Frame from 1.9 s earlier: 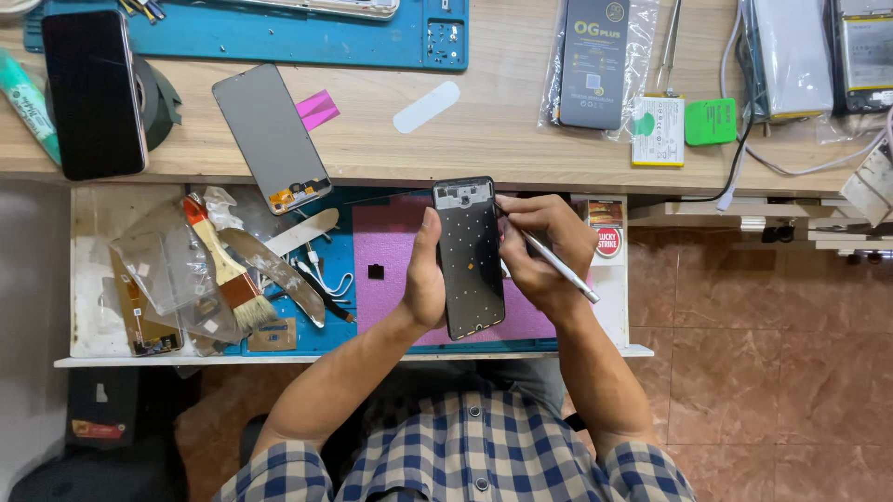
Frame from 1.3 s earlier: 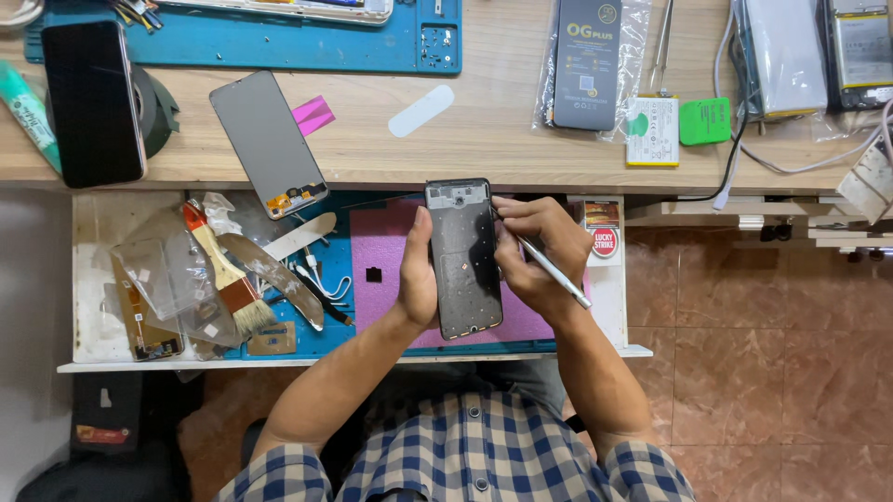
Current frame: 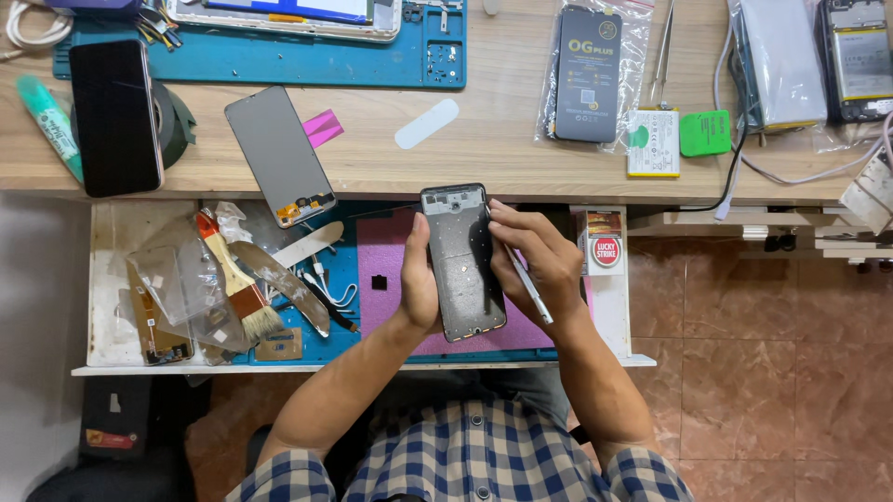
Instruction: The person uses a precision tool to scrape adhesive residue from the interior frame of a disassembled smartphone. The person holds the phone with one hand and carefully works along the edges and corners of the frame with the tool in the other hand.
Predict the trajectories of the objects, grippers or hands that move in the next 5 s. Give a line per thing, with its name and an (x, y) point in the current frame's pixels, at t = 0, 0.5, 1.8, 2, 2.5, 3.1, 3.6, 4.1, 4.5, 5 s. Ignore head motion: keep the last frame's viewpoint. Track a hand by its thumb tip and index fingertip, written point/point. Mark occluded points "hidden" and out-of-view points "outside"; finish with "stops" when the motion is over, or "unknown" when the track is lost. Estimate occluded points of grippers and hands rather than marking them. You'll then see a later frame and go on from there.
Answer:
silver precision knife: (526, 279) (532, 281) (529, 282) (530, 282) (535, 284) (537, 280) (543, 284) stops
left hand: (418, 220)/(481, 209) (428, 218)/(487, 208) (426, 221)/(490, 208) (428, 224)/(490, 213) (432, 226)/(495, 212) (435, 236)/(493, 226) (434, 230)/(498, 227) (428, 232)/(486, 215) stops

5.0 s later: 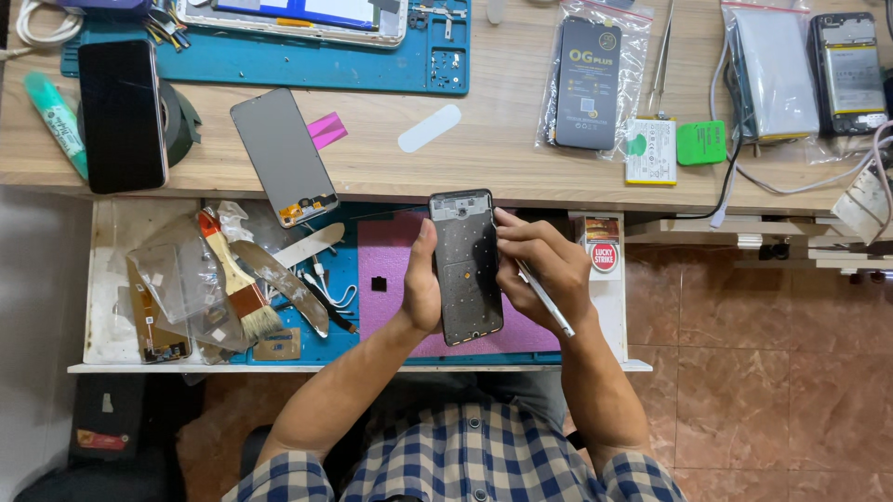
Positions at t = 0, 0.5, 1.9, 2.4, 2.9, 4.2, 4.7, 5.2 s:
black smartphone frame without screen: (466, 266) (468, 267) (480, 278) (482, 279) (459, 264) (483, 284) (471, 277) (456, 261)
silver precision knife: (540, 290) (541, 288) (548, 257) (556, 250) (558, 253) (538, 251) (576, 236) (515, 281)
left hand: (434, 232)/(491, 218) (436, 230)/(494, 218) (457, 256)/(499, 226) (456, 268)/(500, 242) (421, 226)/(486, 238) (470, 254)/(505, 221) (441, 226)/(495, 254) (421, 224)/(478, 228)
right hand: (503, 253)/(496, 255) (505, 250)/(498, 252) (515, 233)/(512, 238) (532, 223)/(527, 232) (524, 226)/(514, 234) (526, 224)/(516, 236) (527, 226)/(517, 220) (507, 243)/(482, 228)

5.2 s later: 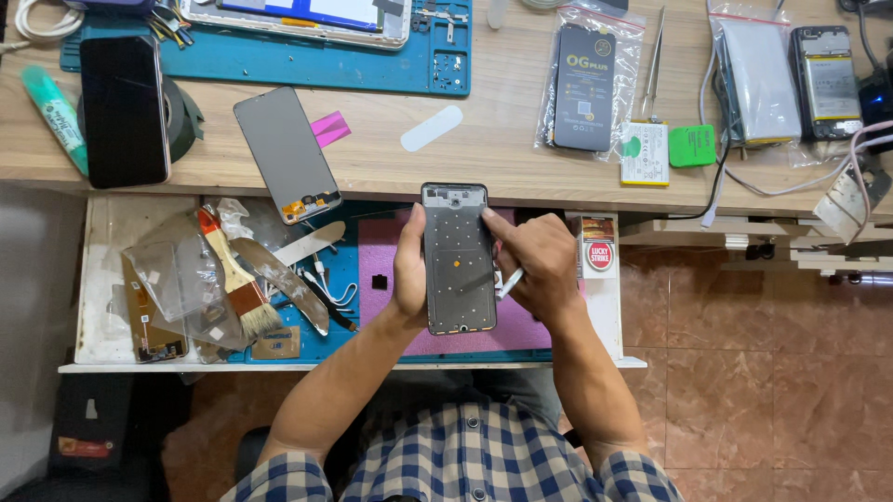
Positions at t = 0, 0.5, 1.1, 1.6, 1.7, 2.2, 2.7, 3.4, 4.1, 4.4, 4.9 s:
black smartphone frame without screen: (458, 258) (456, 257) (454, 251) (432, 241) (428, 239) (426, 239) (428, 237) (453, 246) stops
silver precision knife: (516, 276) (514, 281) (506, 279) (533, 283) (505, 294) (491, 288) (502, 293) (499, 271) (508, 277) (494, 274) (503, 271)
left hand: (423, 221)/(479, 226) (421, 216)/(478, 217) (426, 243)/(454, 209) (385, 215)/(450, 205) (381, 213)/(440, 201) (378, 229)/(444, 212) (378, 216)/(443, 200) (414, 225)/(471, 204) (407, 223)/(466, 209) (412, 224)/(473, 211) (426, 236)/(457, 204)
right hand: (508, 240)/(484, 225) (502, 245)/(483, 229) (494, 276)/(470, 219) (500, 267)/(483, 231) (467, 290)/(461, 240) (455, 289)/(449, 230) (459, 295)/(458, 238) (464, 268)/(470, 205) (474, 275)/(467, 228) (463, 272)/(468, 210) (468, 269)/(466, 208)

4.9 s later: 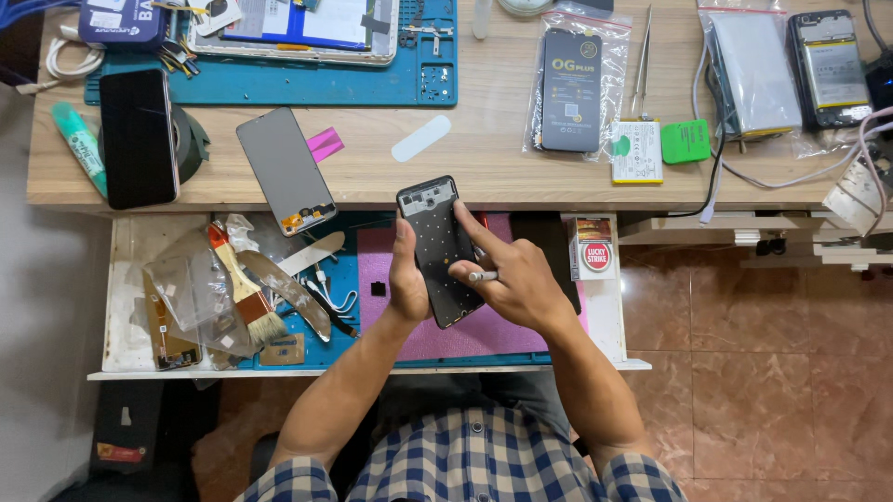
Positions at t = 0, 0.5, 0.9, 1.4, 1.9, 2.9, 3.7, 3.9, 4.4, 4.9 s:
silver precision knife: (493, 275) (492, 273) (571, 254) (509, 263) (497, 265) (533, 259) (491, 266) stops
left hand: (415, 243)/(446, 210) (414, 230)/(445, 208) (390, 217)/(466, 229) (388, 217)/(463, 224) (398, 221)/(455, 209) (374, 213)/(453, 214) (394, 221)/(452, 206) stops
right hand: (458, 274)/(454, 215) (459, 271)/(456, 214) (598, 244)/(529, 207) (480, 249)/(479, 238) (472, 242)/(466, 236) (501, 237)/(500, 231) (469, 245)/(465, 239) stops

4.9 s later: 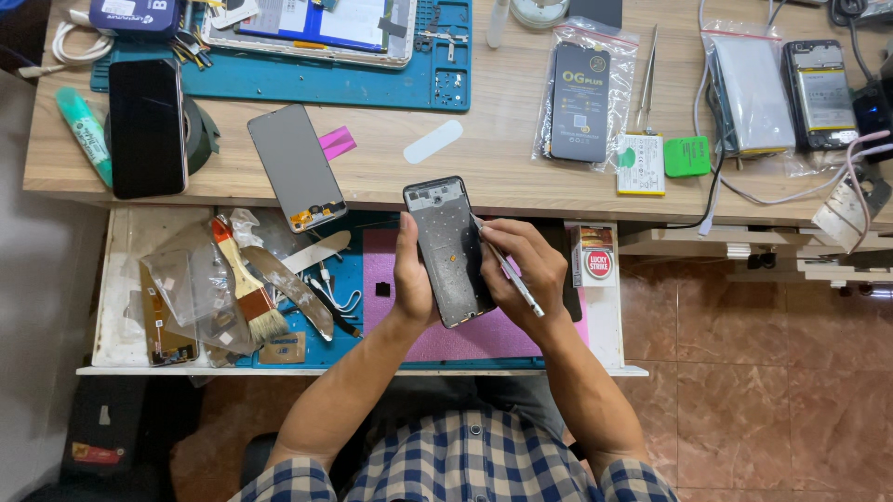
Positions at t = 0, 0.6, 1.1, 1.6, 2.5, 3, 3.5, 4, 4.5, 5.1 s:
black smartphone frame without screen: (449, 251) (450, 252) (450, 253) (456, 256) (451, 253) (461, 260) (446, 252) (443, 253) (436, 249) (425, 242)
silver precision knife: (508, 268) (517, 269) (506, 267) (508, 263) (508, 271) (516, 258) (558, 251) (575, 247) (588, 240) (569, 274)
left hand: (411, 225)/(462, 208) (407, 219)/(474, 217) (411, 229)/(466, 213) (415, 229)/(469, 211) (415, 232)/(464, 208) (422, 232)/(481, 219) (401, 220)/(488, 214) (396, 217)/(485, 218) (394, 219)/(467, 216) (379, 217)/(442, 212)
right hand: (485, 249)/(482, 240) (488, 248)/(493, 238) (483, 245)/(481, 238) (487, 242)/(484, 233) (484, 249)/(481, 243) (494, 238)/(494, 229) (531, 239)/(530, 231) (555, 235)/(547, 231) (591, 233)/(558, 216) (528, 242)/(518, 218)

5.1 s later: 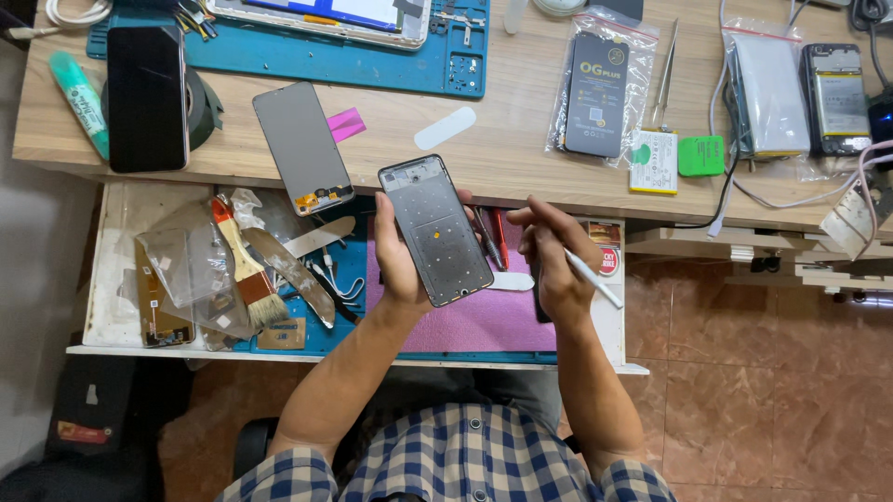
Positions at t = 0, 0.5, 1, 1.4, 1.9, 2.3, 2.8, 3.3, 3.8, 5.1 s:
black smartphone frame without screen: (435, 230) (445, 234) (447, 234) (417, 222) (407, 217) (404, 216) (412, 219) (414, 219) (421, 223) (424, 226)
silver precision knife: (583, 269) (516, 278) (529, 281) (560, 281) (527, 278) (509, 283) (504, 279) (510, 284) (504, 277) (507, 284)
left hand: (389, 203)/(454, 200) (401, 206)/(474, 205) (404, 205)/(476, 204) (357, 198)/(427, 191) (350, 198)/(410, 185) (345, 197)/(405, 182) (355, 200)/(419, 188) (360, 202)/(426, 188) (370, 202)/(432, 189) (373, 204)/(438, 191)
right hand: (542, 235)/(533, 209) (526, 227)/(500, 195) (532, 236)/(507, 207) (555, 269)/(532, 227) (488, 268)/(484, 254) (480, 271)/(477, 263) (478, 264)/(473, 258) (481, 267)/(479, 263) (475, 257)/(473, 254) (483, 260)/(478, 259)

